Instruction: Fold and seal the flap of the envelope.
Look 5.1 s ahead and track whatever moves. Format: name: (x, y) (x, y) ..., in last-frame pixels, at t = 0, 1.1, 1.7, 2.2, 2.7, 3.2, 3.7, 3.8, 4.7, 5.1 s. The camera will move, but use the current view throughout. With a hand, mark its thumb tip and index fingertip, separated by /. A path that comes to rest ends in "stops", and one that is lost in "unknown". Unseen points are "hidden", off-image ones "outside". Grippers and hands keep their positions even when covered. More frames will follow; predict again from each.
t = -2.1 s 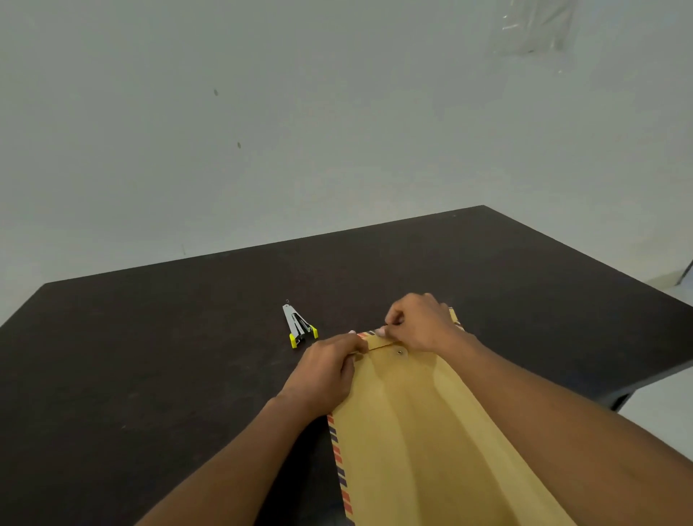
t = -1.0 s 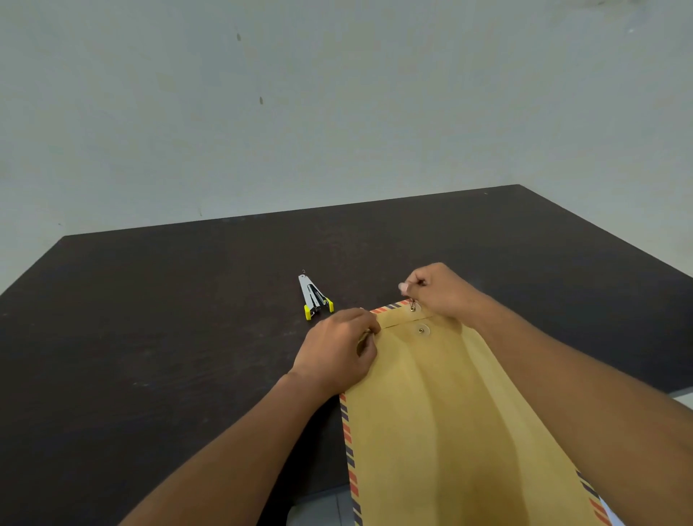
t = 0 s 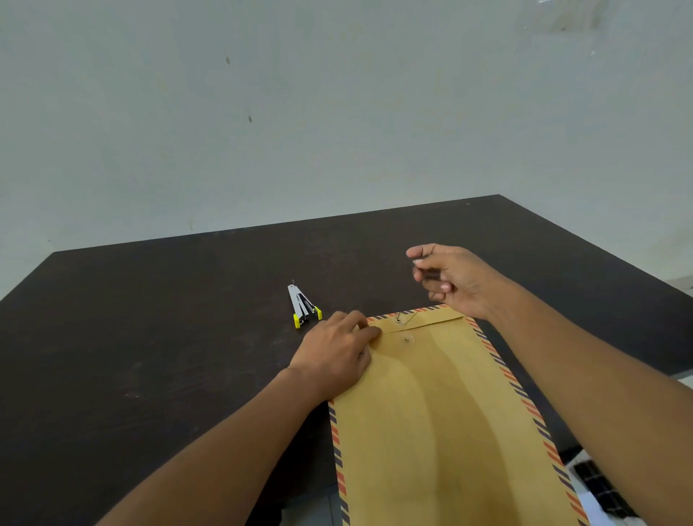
left hand: (368, 342)/(377, 328) (373, 341)/(392, 319) (380, 344)/(405, 333) (375, 341)/(403, 326) (373, 346)/(401, 335) (373, 347)/(398, 341) (375, 348)/(404, 329) (374, 347)/(404, 330) (370, 344)/(371, 319) (376, 344)/(395, 317)
right hand: (421, 265)/(409, 260) (407, 356)/(412, 370) (424, 359)/(413, 361) (449, 344)/(442, 352) (413, 308)/(419, 312) (391, 306)/(399, 311) (408, 306)/(412, 310) (405, 306)/(410, 310) (392, 332)/(395, 345) (421, 351)/(417, 359)

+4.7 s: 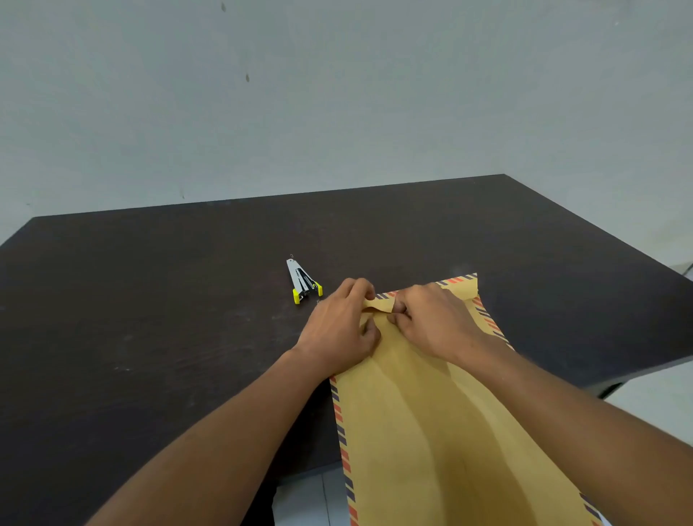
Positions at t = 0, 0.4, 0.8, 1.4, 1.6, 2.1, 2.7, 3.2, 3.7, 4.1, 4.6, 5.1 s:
left hand: (372, 321)/(373, 296) (378, 322)/(398, 295) (376, 322)/(393, 297) (376, 324)/(393, 298) (375, 323)/(391, 300) (370, 325)/(381, 313) (371, 324)/(367, 308) (370, 322)/(382, 308) (372, 323)/(384, 307) (371, 323)/(373, 307) (371, 321)/(373, 308) (382, 314)/(383, 300)
right hand: (395, 310)/(397, 323) (425, 330)/(421, 338) (429, 286)/(430, 290) (419, 286)/(425, 294) (415, 291)/(422, 299) (392, 287)/(403, 294) (383, 298)/(391, 302) (404, 285)/(414, 295) (385, 289)/(392, 298) (386, 306)/(393, 307) (413, 289)/(418, 299) (453, 288)/(459, 273)

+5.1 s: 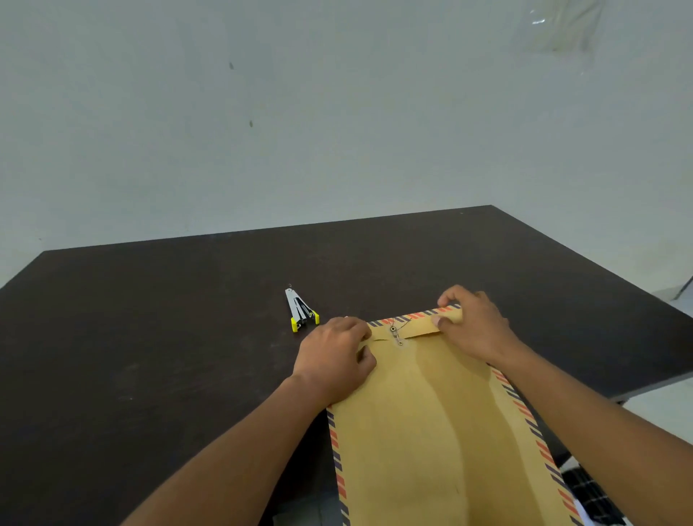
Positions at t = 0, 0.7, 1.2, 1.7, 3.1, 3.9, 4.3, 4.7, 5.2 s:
yellow airmail envelope: (430, 423) (412, 423) (393, 372) (369, 303) (370, 386) (352, 354) (336, 351) (335, 323) (300, 230)
left hand: (369, 348)/(370, 335) (357, 348)/(365, 334) (365, 318)/(367, 305) (386, 385)/(386, 354) (290, 351)/(275, 338) (275, 360)/(270, 363) (248, 346)/(254, 340) (260, 346)/(258, 327) (230, 245)/(229, 233)
right hand: (433, 322)/(437, 308) (446, 315)/(440, 316) (464, 279)/(449, 269) (466, 298)/(473, 286) (429, 320)/(432, 311) (438, 320)/(438, 318) (432, 373)/(426, 356) (427, 327)/(414, 306) (370, 236)/(363, 221)

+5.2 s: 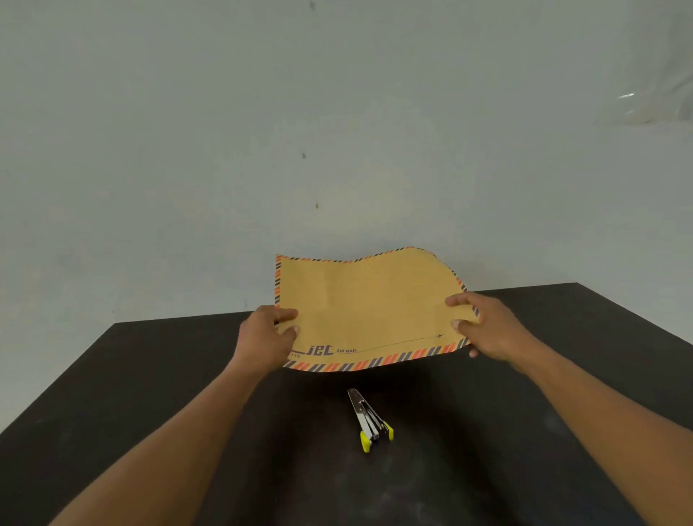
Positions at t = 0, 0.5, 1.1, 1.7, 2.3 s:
yellow airmail envelope: (370, 307) (369, 334) (368, 332) (375, 335) (375, 335)
silver and yellow stapler: (368, 420) (368, 420) (368, 420) (353, 423) (259, 331)
left hand: (294, 325)/(292, 308) (308, 353)/(300, 337) (321, 362)/(313, 346) (262, 469)/(259, 436) (221, 357)/(219, 341)
right hand: (455, 321)/(446, 300) (433, 350)/(436, 330) (417, 351)/(417, 335) (343, 445)/(354, 408) (252, 338)/(259, 323)

